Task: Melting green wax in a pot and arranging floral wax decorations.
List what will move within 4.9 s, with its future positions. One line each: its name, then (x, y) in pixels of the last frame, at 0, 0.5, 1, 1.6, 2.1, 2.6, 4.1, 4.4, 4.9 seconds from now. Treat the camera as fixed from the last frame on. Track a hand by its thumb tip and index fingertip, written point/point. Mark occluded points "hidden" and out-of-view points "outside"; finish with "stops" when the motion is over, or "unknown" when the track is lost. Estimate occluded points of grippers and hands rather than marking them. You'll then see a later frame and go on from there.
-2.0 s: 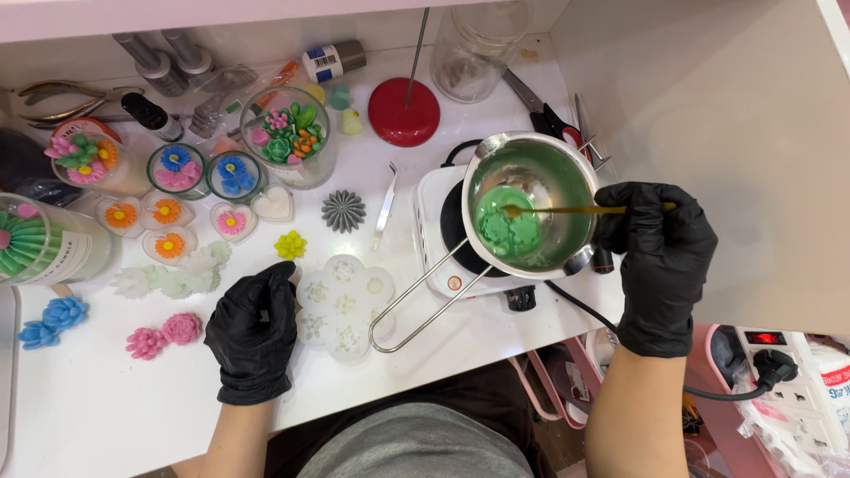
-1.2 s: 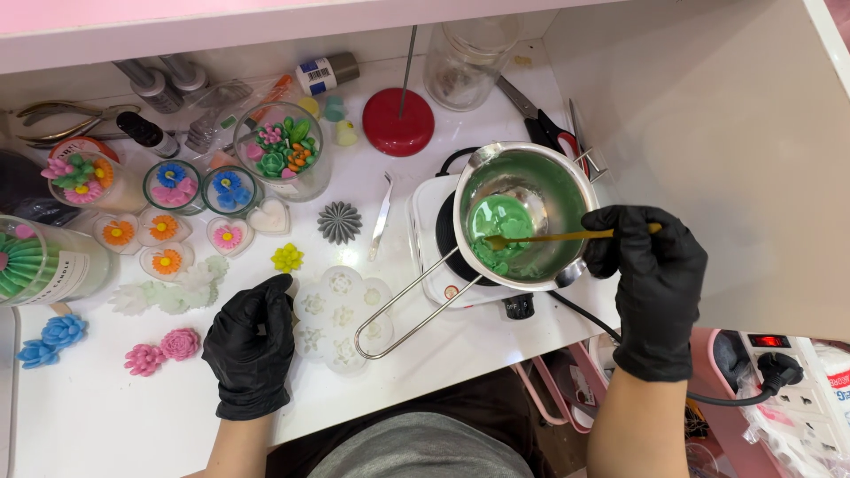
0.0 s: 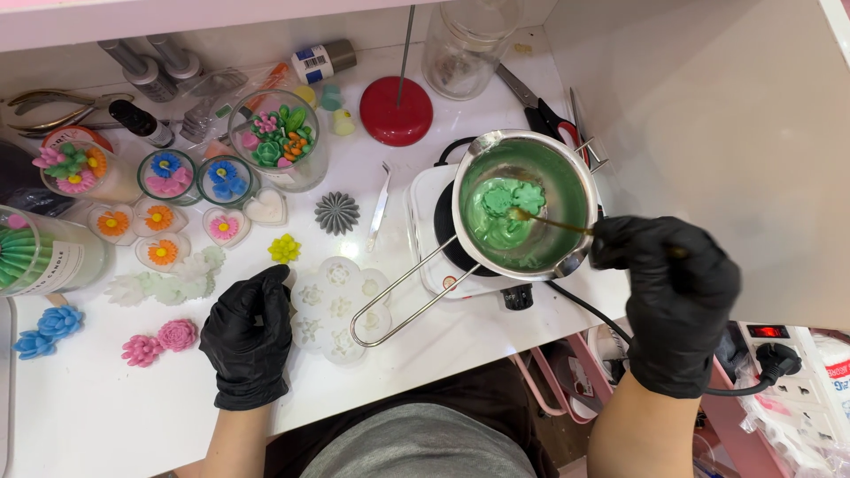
gold stirring spoon: (591, 232) (561, 258) (552, 256) (561, 259) (566, 240) (597, 220) (570, 244) (556, 242) (589, 235)
right hand: (620, 241)/(616, 243) (593, 268)/(599, 267) (556, 287)/(586, 274) (564, 288)/(579, 268) (628, 242)/(605, 240) (673, 234)/(651, 228) (613, 262)/(607, 251) (587, 255)/(586, 241) (633, 244)/(632, 245)

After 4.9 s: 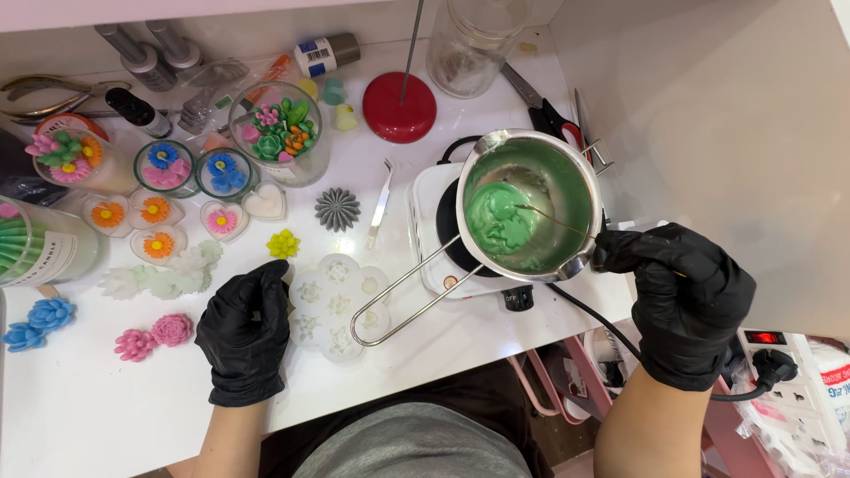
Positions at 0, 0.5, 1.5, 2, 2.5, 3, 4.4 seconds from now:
gold stirring spoon: (591, 238) (575, 256) (579, 247) (569, 239) (573, 249) (560, 248) (603, 211)
right hand: (635, 248)/(634, 249) (605, 260)/(610, 254) (603, 250)/(607, 245) (584, 245)/(593, 234) (602, 255)/(601, 253) (580, 251)/(589, 243) (621, 217)/(633, 213)

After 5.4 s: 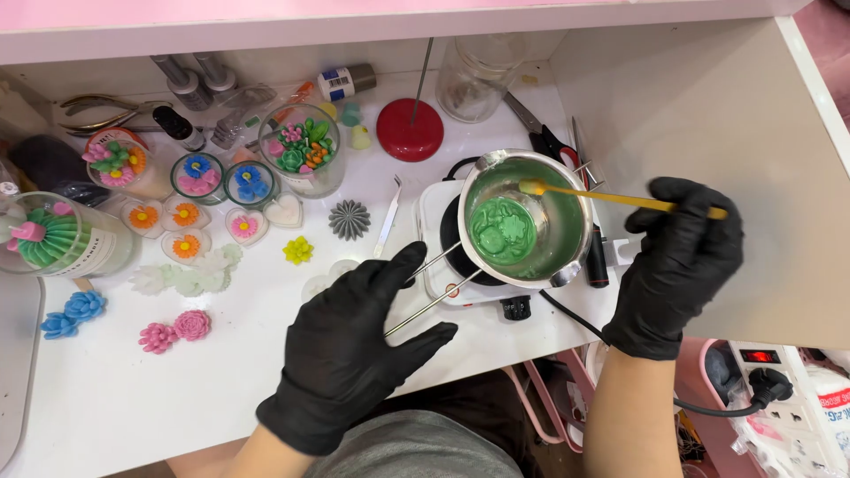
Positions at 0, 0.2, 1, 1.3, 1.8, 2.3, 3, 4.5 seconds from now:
gold stirring spoon: (618, 199) (591, 202) (585, 179) (582, 176) (571, 184) (569, 189) (571, 193) (568, 212)
left hand: (440, 323)/(417, 243) (448, 308)/(436, 239) (440, 300)/(439, 238) (440, 301)/(439, 240) (440, 303)/(441, 239) (443, 303)/(441, 238) (444, 302)/(440, 239) (428, 303)/(432, 241)
right hand: (696, 194)/(674, 191) (643, 189)/(631, 188) (654, 191)/(639, 184) (651, 189)/(633, 181) (644, 190)/(627, 181) (640, 198)/(620, 194) (635, 211)/(619, 206) (617, 211)/(610, 207)

